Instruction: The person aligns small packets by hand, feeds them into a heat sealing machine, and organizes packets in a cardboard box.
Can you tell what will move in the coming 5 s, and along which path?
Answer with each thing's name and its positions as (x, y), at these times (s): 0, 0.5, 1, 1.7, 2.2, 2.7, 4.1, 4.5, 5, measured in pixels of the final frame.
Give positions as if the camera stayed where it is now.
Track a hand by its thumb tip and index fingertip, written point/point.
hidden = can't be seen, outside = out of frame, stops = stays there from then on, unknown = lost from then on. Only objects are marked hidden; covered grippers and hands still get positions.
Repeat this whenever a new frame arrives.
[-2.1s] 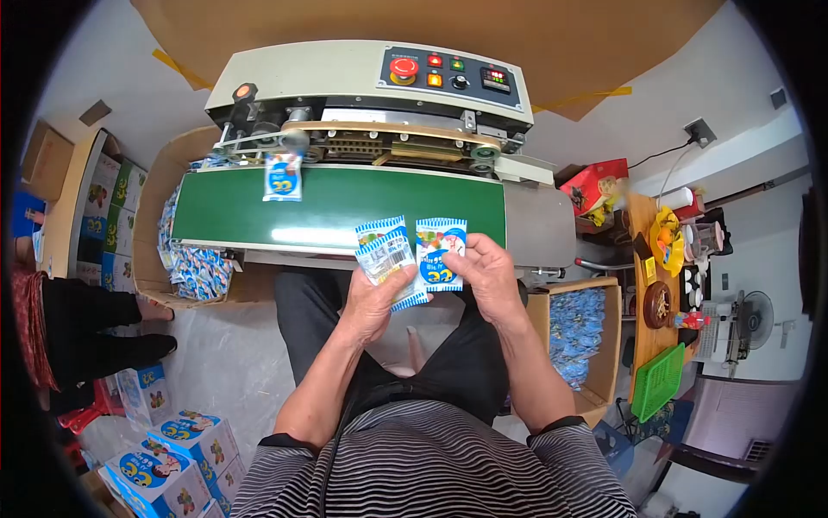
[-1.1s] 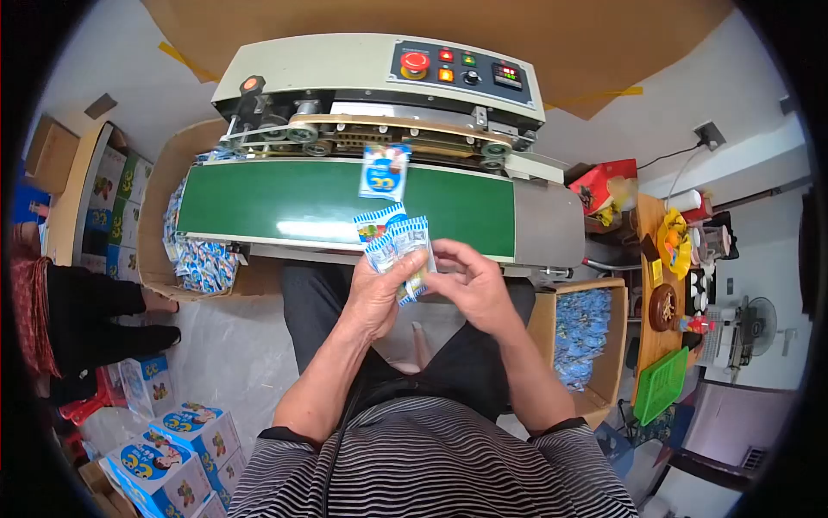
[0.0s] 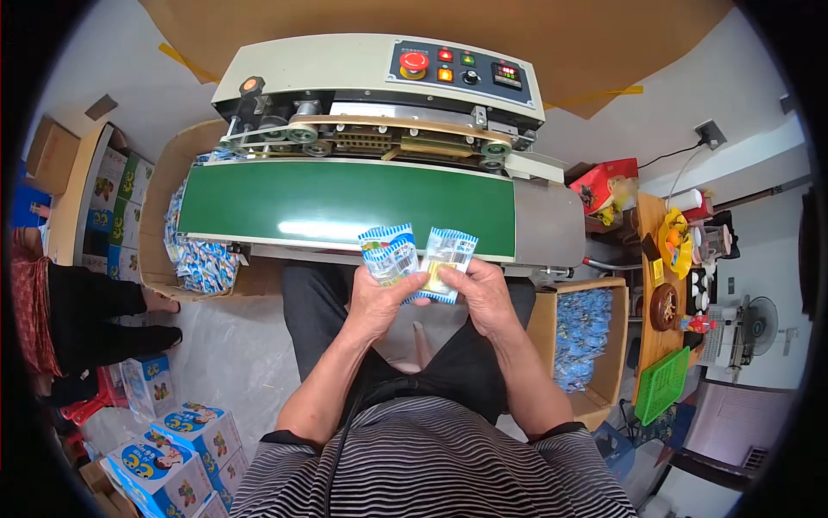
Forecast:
bunch of blue-and-white packets: (389, 255) (382, 259) (382, 255) (386, 250) (388, 243) (386, 239) hidden hidden hidden
small blue-and-white packet: (446, 264) (507, 223) (498, 181) (324, 169) (324, 169) hidden hidden hidden hidden
small blue-and-white packet: hidden hidden hidden (418, 259) (470, 233) (482, 182) hidden hidden hidden
small blue-and-white packet: hidden hidden hidden hidden hidden hidden (445, 250) (512, 184) (405, 191)
left hand: (423, 273)/(420, 257) (406, 263)/(406, 249) (403, 261)/(405, 244) (418, 271)/(412, 249) (415, 260)/(411, 240) (405, 251)/(403, 233) (458, 285)/(461, 272) (423, 284)/(424, 275) (418, 306)/(420, 299)
right hand: (443, 270)/(434, 265) (507, 225)/(496, 219) (497, 177)/(489, 179) (435, 265)/(429, 258) (472, 240)/(464, 232) (488, 177)/(480, 180) (455, 257)/(445, 247) (513, 180)/(507, 182) (455, 283)/(452, 270)

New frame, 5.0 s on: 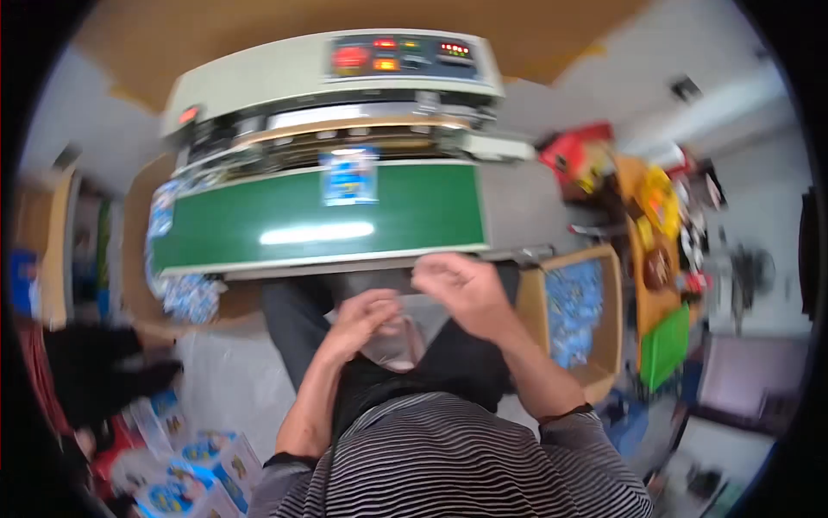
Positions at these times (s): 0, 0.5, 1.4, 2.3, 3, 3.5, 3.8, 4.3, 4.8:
bunch of blue-and-white packets: hidden hidden hidden hidden hidden (590, 338) (567, 335) (425, 333) (391, 338)
left hand: (395, 306)/(397, 297) (409, 321)/(408, 321) (424, 325)/(420, 325) (419, 332)/(412, 331) (410, 333)/(405, 332) (436, 324)/(429, 317) (540, 363)/(540, 310) (444, 353)/(438, 333) (413, 356)/(407, 331)
right hand: (423, 282)/(420, 267) (589, 351)/(599, 342) (571, 357)/(593, 338) (558, 346)/(575, 332) (553, 351)/(561, 336) (584, 337)/(591, 327) (560, 344)/(561, 324) (448, 342)/(448, 309) (432, 337)/(421, 309)

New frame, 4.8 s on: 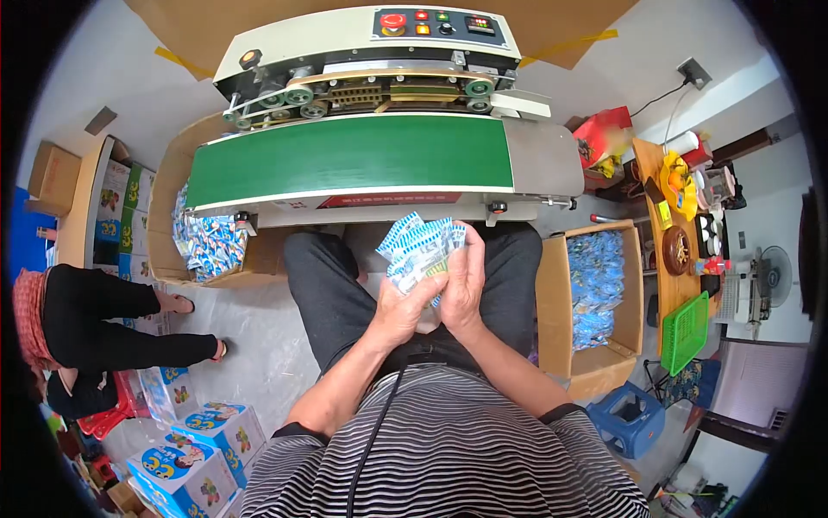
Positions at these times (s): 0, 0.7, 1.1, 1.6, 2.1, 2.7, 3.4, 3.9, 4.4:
bunch of blue-and-white packets: (420, 253) (405, 227) (389, 216) (383, 211) (359, 200) (364, 205) (342, 200) (357, 195) (362, 188)
small blue-and-white packet: hidden (443, 225) (446, 211) (506, 118) (399, 113) (399, 113) hidden hidden hidden
small blue-and-white packet: hidden hidden hidden hidden hidden (397, 238) (395, 236) (525, 129) (465, 116)
left hand: (441, 271)/(436, 248) (429, 250)/(424, 230) (412, 232)/(410, 213) (402, 221)/(397, 204) (380, 212)/(376, 194) (383, 214)/(378, 194) (356, 209)/(358, 193) (376, 205)/(370, 189) (374, 197)/(369, 181)
right hand: (461, 249)/(451, 228) (445, 239)/(443, 225) (451, 222)/(444, 208) (507, 122)/(501, 120) (457, 138)/(456, 133) (398, 245)/(416, 217) (402, 247)/(394, 238) (522, 142)/(516, 136) (465, 113)/(458, 114)

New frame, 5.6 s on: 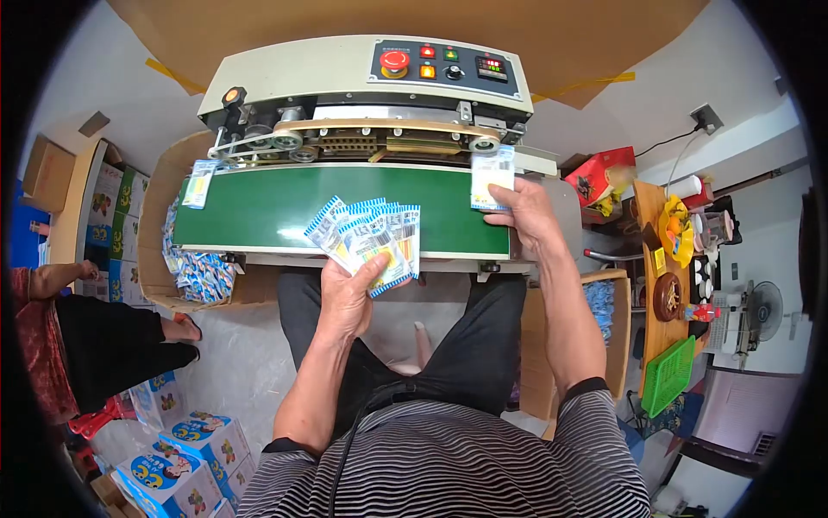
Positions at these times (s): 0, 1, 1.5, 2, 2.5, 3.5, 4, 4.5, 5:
bunch of blue-and-white packets: (369, 241) (376, 245) (363, 226) (374, 228) (399, 220) (400, 219) (390, 220) hidden hidden
small blue-and-white packet: (492, 179) (242, 184) hidden hidden hidden hidden hidden hidden hidden
small blue-and-white packet: hidden (412, 270) (501, 215) (459, 179) (324, 174) hidden hidden hidden hidden
small blue-and-white packet: hidden hidden hidden hidden (507, 203) (353, 172) (353, 172) hidden hidden
small blue-and-white packet: hidden hidden hidden hidden hidden (445, 225) (497, 179) (368, 174) (368, 174)
small blue-and-white packet: hidden hidden hidden hidden hidden hidden (416, 226) (469, 216) (471, 179)
small blue-and-white packet: hidden hidden hidden hidden hidden hidden (368, 213) (406, 215) (408, 218)
left hand: (385, 256)/(377, 232) (408, 267)/(398, 241) (383, 240)/(372, 219) (395, 244)/(383, 220) (418, 228)/(422, 211) (420, 226)/(417, 209) (407, 224)/(401, 213) (422, 220)/(427, 215) (426, 238)/(432, 232)
right hand: (491, 184)/(485, 181) (417, 283)/(429, 256) (506, 228)/(502, 219) (478, 182)/(476, 178) (504, 213)/(495, 204) (446, 237)/(438, 227) (501, 179)/(493, 179) (478, 222)/(464, 216) (479, 173)/(474, 177)

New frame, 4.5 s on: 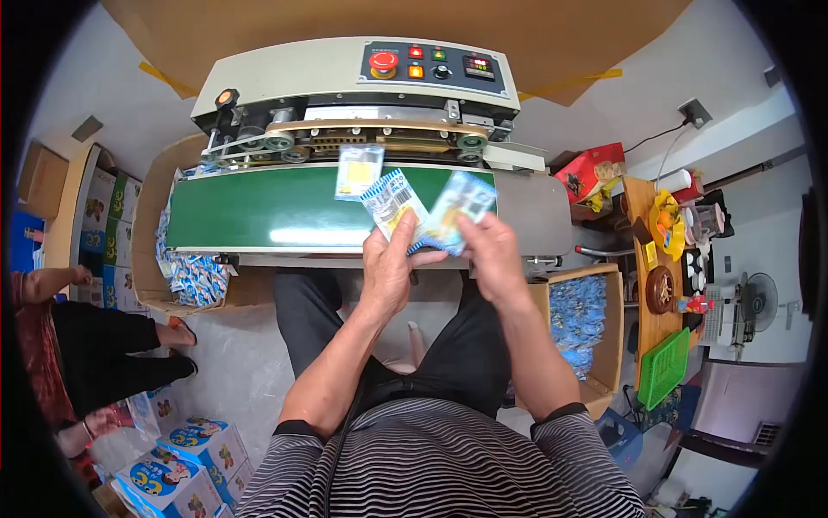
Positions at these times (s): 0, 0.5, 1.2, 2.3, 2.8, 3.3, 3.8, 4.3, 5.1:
bunch of blue-and-white packets: hidden hidden hidden hidden hidden hidden hidden (611, 351) (469, 356)
small blue-and-white packet: (458, 212) (460, 177) (279, 175) hidden hidden hidden hidden hidden hidden
small blue-and-white packet: (396, 211) (399, 214) (490, 172) (299, 197) hidden hidden hidden hidden hidden
left hand: (411, 216)/(417, 211) (417, 233)/(423, 228) (433, 271)/(435, 264) (445, 326)/(443, 326) (438, 329)/(432, 329) (434, 329)/(430, 329) (427, 328)/(425, 327) (545, 350)/(544, 307) (476, 373)/(476, 345)
right hand: (467, 217)/(453, 211) (467, 169)/(462, 174) (497, 171)/(489, 173) (595, 366)/(609, 352) (594, 346)/(596, 338) (592, 342)/(591, 338) (601, 344)/(598, 340) (625, 358)/(625, 350) (476, 352)/(469, 317)

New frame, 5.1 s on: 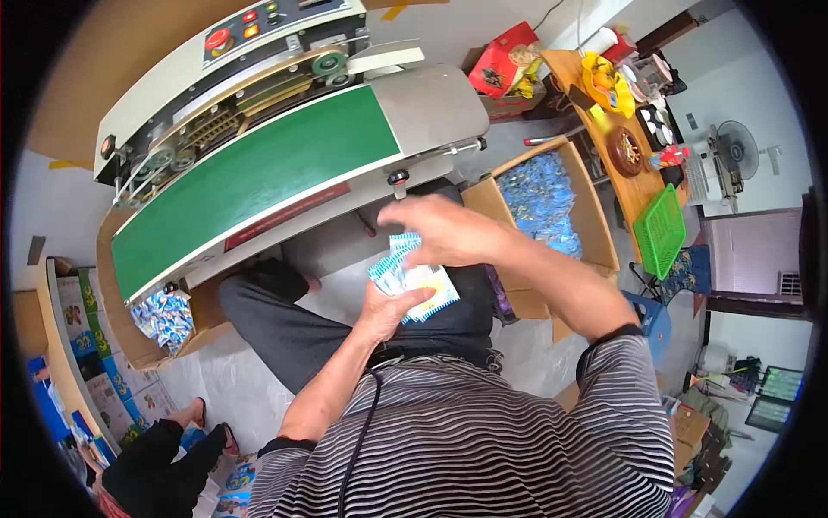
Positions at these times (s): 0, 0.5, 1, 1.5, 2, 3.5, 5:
bunch of blue-and-white packets: (413, 277) (345, 246) (271, 235) (259, 225) (258, 225) (248, 203) (255, 190)
small blue-and-white packet: hidden (381, 233) (329, 210) (315, 203) (328, 168) (141, 195) hidden
small blue-and-white packet: hidden hidden hidden hidden hidden (347, 80) (102, 222)
left hand: (431, 294)/(421, 263) (368, 266)/(351, 233) (305, 246)/(285, 218) (290, 233)/(272, 207) (273, 232)/(255, 213) (268, 205)/(251, 188) (270, 192)/(266, 175)
right hand: (414, 270)/(390, 233) (395, 248)/(393, 237) (341, 224)/(337, 206) (332, 212)/(324, 202) (344, 175)/(334, 169) (374, 81)/(374, 85) (327, 86)/(328, 90)

